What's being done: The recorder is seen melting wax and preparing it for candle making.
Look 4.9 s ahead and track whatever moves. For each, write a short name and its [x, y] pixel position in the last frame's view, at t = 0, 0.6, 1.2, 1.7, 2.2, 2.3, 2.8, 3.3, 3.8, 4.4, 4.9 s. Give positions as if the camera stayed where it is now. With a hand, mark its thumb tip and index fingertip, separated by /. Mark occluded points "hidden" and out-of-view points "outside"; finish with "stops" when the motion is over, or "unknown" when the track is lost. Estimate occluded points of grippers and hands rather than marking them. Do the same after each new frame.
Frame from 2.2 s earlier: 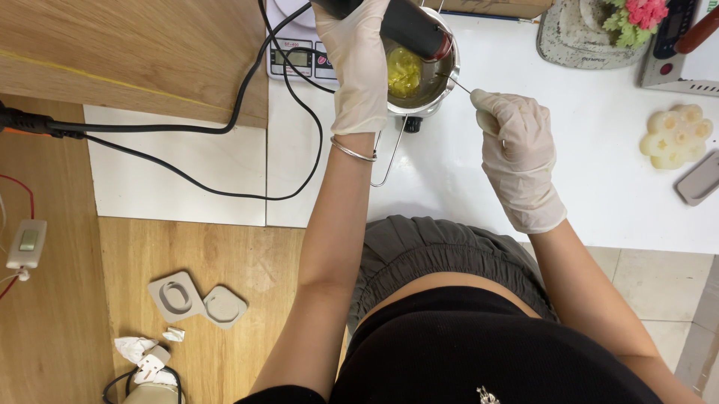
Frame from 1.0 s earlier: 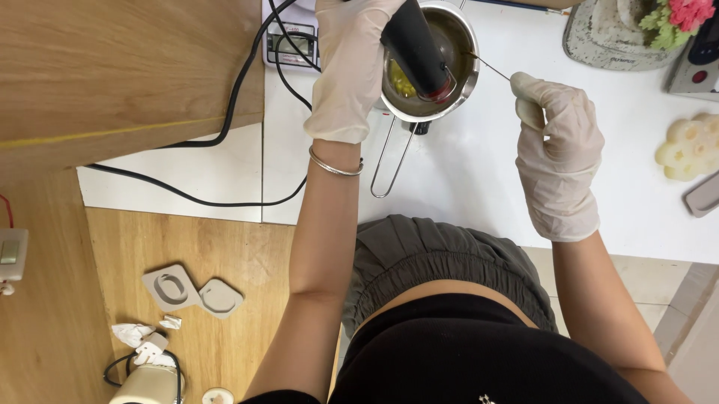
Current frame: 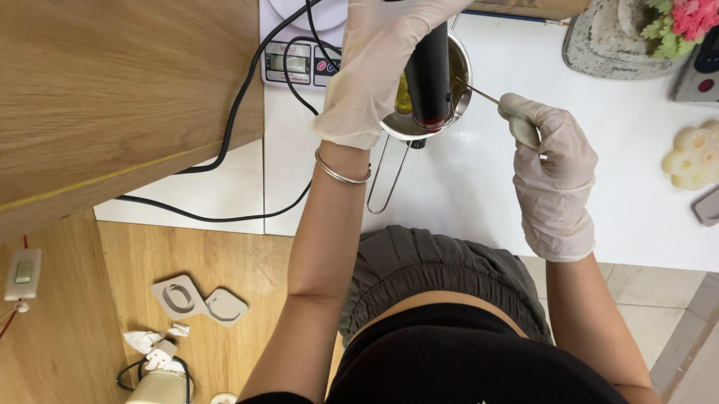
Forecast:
black heat gun with red nozzle: [425, 54] [416, 48] [416, 41] [389, 42] [361, 56] [359, 56] [358, 68] [359, 48] stops
small gold stirring spoon: [486, 97] [482, 94] [478, 94] [489, 76] [502, 62] [501, 61] [505, 63] [505, 67] [503, 72] [499, 74] [498, 75]
left hand: [454, 5]/outside [437, 3]/outside outside outside [354, 33]/[322, 9] [352, 33]/[320, 9] [353, 48]/[314, 21] [354, 33]/[316, 14] [357, 35]/[318, 15] [360, 32]/[322, 11] [359, 30]/[319, 10]
right hand: [512, 116]/[508, 107] [509, 111]/[505, 103] [502, 109]/[496, 96] [520, 97]/[515, 92] [540, 84]/[534, 75] [540, 82]/[533, 75] [541, 87]/[535, 78] [542, 90]/[536, 79] [535, 90]/[532, 81] [526, 91]/[523, 81] [524, 92]/[522, 82]

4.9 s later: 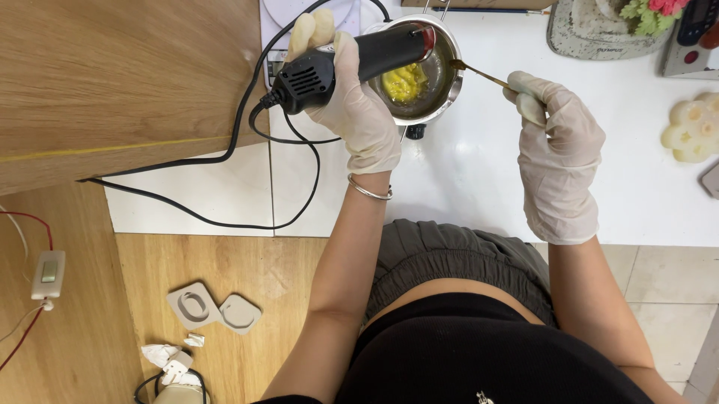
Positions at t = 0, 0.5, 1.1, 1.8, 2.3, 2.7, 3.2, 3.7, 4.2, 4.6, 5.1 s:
black heat gun with red nozzle: [355, 61] [329, 62] [320, 20] [324, 22] [340, 35] [334, 38] [332, 23] [305, 85] [315, 177] [292, 174] [273, 149]
small gold stirring spoon: [490, 76] [485, 78] [487, 80] [482, 79] [479, 80] [477, 81] [468, 87] [437, 102] [437, 83] [430, 113] [368, 125]
left hand: [349, 46]/[312, 32] [355, 39]/[305, 24] [389, 0]/outside outside [393, 8]/outside [373, 13]/outside [348, 13]/outside [367, 85]/[313, 62] [353, 196]/[349, 155] [324, 207]/[346, 194] [281, 220]/[280, 183]
right hand: [516, 90]/[515, 81] [510, 92]/[509, 86] [504, 95]/[500, 83] [497, 94]/[493, 80] [498, 93]/[494, 82] [497, 94]/[490, 81] [487, 95]/[482, 83] [466, 95]/[453, 87] [456, 102]/[455, 97] [449, 115]/[451, 109] [408, 125]/[408, 88]

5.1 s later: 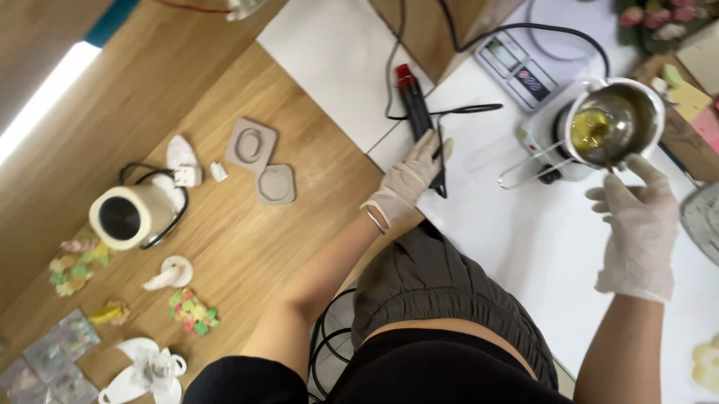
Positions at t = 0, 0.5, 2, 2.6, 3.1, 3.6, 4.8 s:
black heat gun with red nozzle: [421, 123] [391, 105] stops
gray silicone mold with rounded-square cavity: [275, 184] [275, 184] [285, 209] outside outside outside outside
gray silicone mold with oval ring cavity: [250, 145] [250, 145] [250, 145] [250, 145] [250, 145] [211, 127] hidden
left hand: [416, 161]/[446, 138] [375, 216]/[371, 214] [268, 200]/[275, 199] outside [68, 226]/[93, 206] [207, 166]/[176, 147] outside
right hand: [609, 181]/[628, 161] [536, 218]/[544, 201] [244, 245]/[209, 175] outside outside outside unknown

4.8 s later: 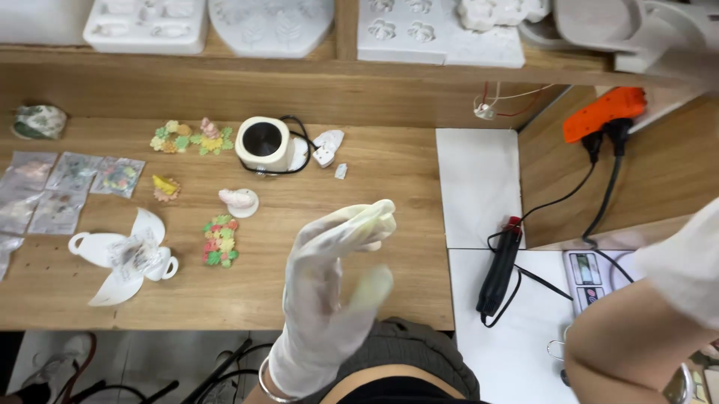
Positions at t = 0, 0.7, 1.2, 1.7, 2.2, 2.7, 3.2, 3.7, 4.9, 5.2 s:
small white tissue scrap: [340, 171] [340, 171] [359, 197] [379, 226] [400, 257] outside outside outside outside outside
larger crumpled white tissue: [329, 139] [329, 139] [329, 139] [363, 196] [399, 257] outside outside outside outside outside
green plastic bag: hidden hidden hidden hidden hidden [428, 369] [428, 369] [428, 369] [420, 346] [435, 333]
left hand: [407, 284]/[373, 224] [400, 204]/[389, 174] [393, 149]/[397, 145] [398, 138]/[399, 136] [474, 282]/[471, 268] outside outside outside/[433, 385] [446, 362]/[446, 359] [428, 345]/[428, 342]

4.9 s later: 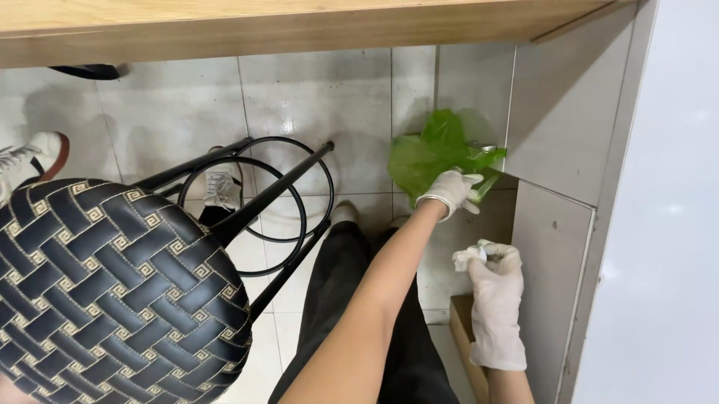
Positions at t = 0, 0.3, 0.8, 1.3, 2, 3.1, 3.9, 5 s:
small white tissue scrap: [472, 256] [477, 244] [484, 239] [451, 179] hidden hidden hidden hidden
larger crumpled white tissue: [472, 256] [477, 244] [483, 240] [451, 179] hidden hidden hidden hidden
green plastic bag: [438, 157] [460, 140] [459, 126] [452, 130] [425, 183] [425, 183] [425, 183] hidden
left hand: [476, 180]/[477, 179] [450, 165]/[450, 163] [459, 161]/[447, 158] [416, 174]/[410, 170] [496, 233]/[478, 213] unknown
right hand: [468, 258]/[481, 244] [476, 246]/[488, 237] [479, 244]/[493, 238] [452, 176]/[464, 174] [500, 283]/[480, 270] unknown

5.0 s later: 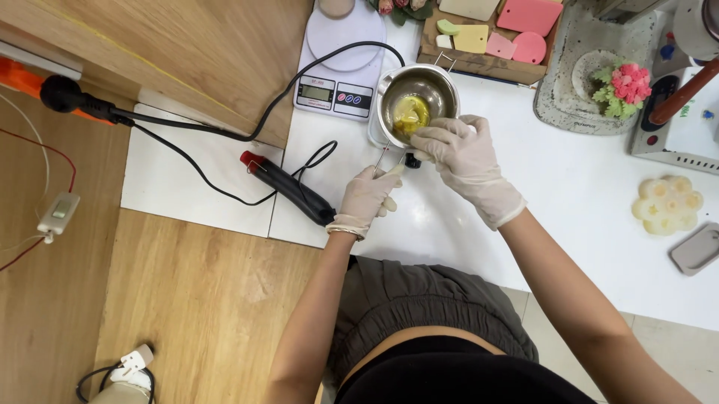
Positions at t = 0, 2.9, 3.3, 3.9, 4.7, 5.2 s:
small gold stirring spoon: [413, 129] [445, 57] [445, 57] [464, 69] [423, 145] [423, 132]
right hand: [422, 150]/[416, 135] [484, 113]/[490, 74] [453, 113]/[444, 72] [462, 78]/[459, 62] [437, 167]/[425, 147] [431, 159]/[416, 139]

